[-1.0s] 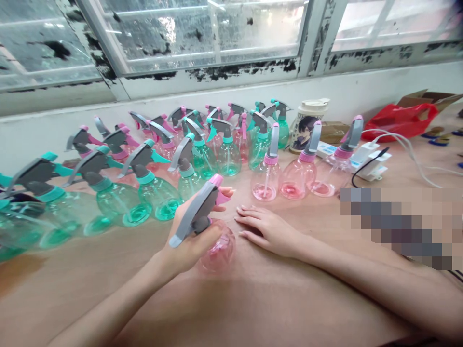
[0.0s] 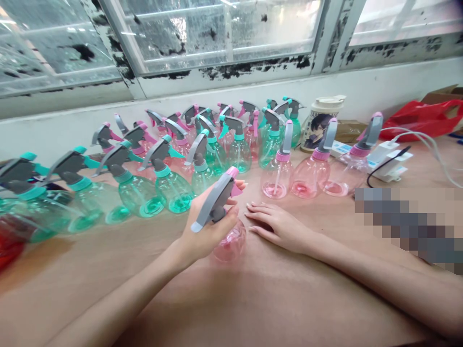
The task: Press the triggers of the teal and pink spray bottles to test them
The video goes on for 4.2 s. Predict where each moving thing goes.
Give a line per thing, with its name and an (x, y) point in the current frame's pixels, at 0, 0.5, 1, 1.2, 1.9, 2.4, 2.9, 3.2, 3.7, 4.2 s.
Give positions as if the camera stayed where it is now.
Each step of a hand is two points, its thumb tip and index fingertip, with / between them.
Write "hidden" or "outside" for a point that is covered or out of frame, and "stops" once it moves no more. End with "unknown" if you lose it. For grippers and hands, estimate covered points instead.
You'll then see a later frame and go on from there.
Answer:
left hand: (237, 208)/(247, 183) (237, 208)/(245, 187) (235, 210)/(244, 197) (236, 211)/(247, 188) (233, 212)/(247, 180) (229, 213)/(240, 196) (231, 215)/(245, 181) (231, 215)/(247, 182) (230, 216)/(246, 185) unknown

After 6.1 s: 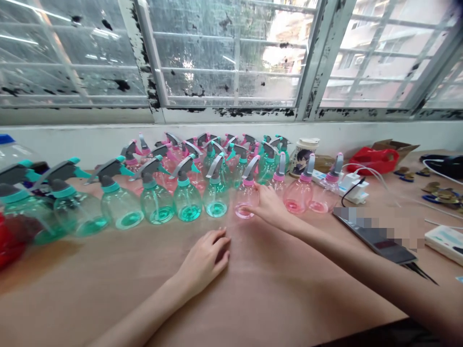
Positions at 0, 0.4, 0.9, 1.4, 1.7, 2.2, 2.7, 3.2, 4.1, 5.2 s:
pink spray bottle: (279, 181) (279, 181) (279, 181) (279, 181) (280, 188) (278, 228) (257, 236) (256, 218) (252, 213) (254, 211)
left hand: (225, 252)/(233, 244) (225, 252)/(231, 242) (225, 251)/(231, 240) (222, 241)/(225, 236) (223, 239)/(225, 236) (272, 230)/(259, 195) (256, 215)/(261, 192) (247, 212)/(255, 200) (248, 207)/(243, 214) (247, 211)/(254, 205)
right hand: (242, 207)/(250, 186) (240, 204)/(248, 182) (260, 202)/(262, 187) (275, 185)/(286, 169) (272, 190)/(278, 180) (258, 249)/(263, 221) (261, 267)/(254, 233) (258, 240)/(246, 232) (256, 244)/(246, 232) (257, 245)/(247, 232)

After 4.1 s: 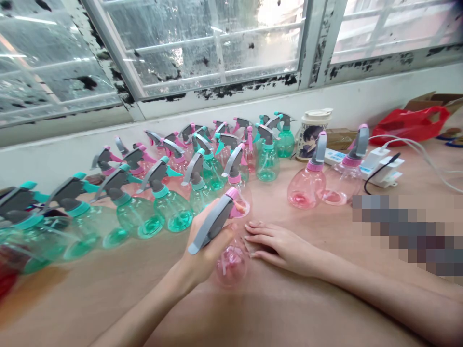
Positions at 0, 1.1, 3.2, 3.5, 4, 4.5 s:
left hand: (234, 223)/(229, 232) (233, 230)/(242, 219) (235, 224)/(241, 204) (235, 222)/(240, 197) (235, 225)/(242, 209) (232, 223)/(234, 224)
right hand: (254, 257)/(244, 240) (256, 257)/(245, 240) (259, 250)/(249, 232) stops

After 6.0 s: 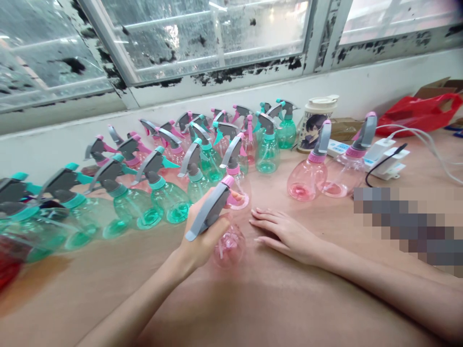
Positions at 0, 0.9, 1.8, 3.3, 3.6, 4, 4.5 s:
pink spray bottle: (226, 234) (260, 233) (267, 175) stops
pink spray bottle: (310, 172) (310, 172) (310, 172) (301, 210) (269, 242) (234, 246) (239, 238)
left hand: (228, 213)/(229, 215) (263, 203)/(265, 188) (235, 246)/(233, 235) (276, 230)/(270, 208) (296, 224)/(281, 186) (237, 223)/(245, 206) (243, 219)/(255, 200)
right hand: (257, 241)/(248, 223) (248, 271)/(256, 211) (271, 189)/(274, 166) (294, 217)/(312, 201) (259, 260)/(278, 234) (242, 273)/(241, 232) (265, 238)/(256, 225)

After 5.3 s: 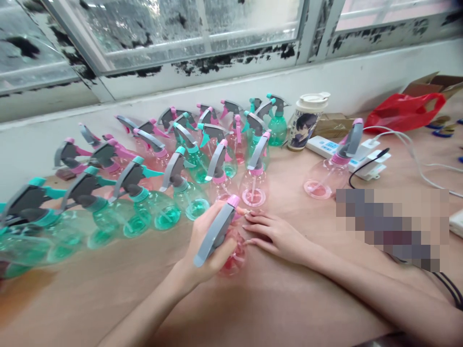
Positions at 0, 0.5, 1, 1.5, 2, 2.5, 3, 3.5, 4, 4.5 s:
left hand: (231, 233)/(241, 219) (232, 234)/(240, 223) (232, 229)/(240, 218) (234, 226)/(240, 216) (235, 226)/(243, 213) (236, 224)/(232, 230) (235, 225)/(242, 213) (235, 225)/(241, 212) (235, 225)/(235, 231) (235, 225)/(241, 213)

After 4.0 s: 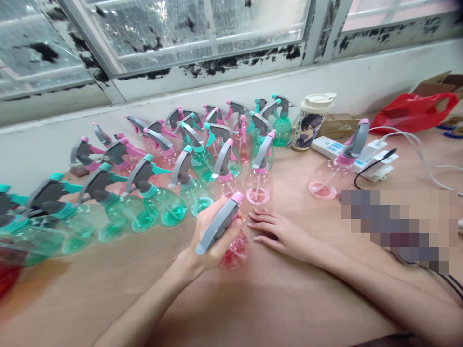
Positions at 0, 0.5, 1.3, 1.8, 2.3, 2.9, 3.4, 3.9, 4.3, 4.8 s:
pink spray bottle: (231, 242) (232, 241) (232, 241) (231, 240) (232, 239) (232, 241) (233, 244) (251, 244) (297, 234) (298, 178)
left hand: (240, 220)/(240, 227) (240, 221)/(246, 209) (242, 220)/(241, 220) (242, 218)/(245, 211) (243, 221)/(247, 207) (241, 219)/(240, 220) (244, 223)/(248, 214) (270, 229)/(267, 203) (324, 265)/(303, 188) (265, 270)/(265, 233)
right hand: (257, 240)/(246, 227) (257, 240)/(247, 227) (257, 240)/(247, 226) (256, 240)/(247, 227) (257, 240)/(247, 226) (257, 240)/(247, 227) (256, 243)/(246, 228) (255, 287)/(252, 228) (283, 260)/(289, 222) (291, 189)/(299, 169)

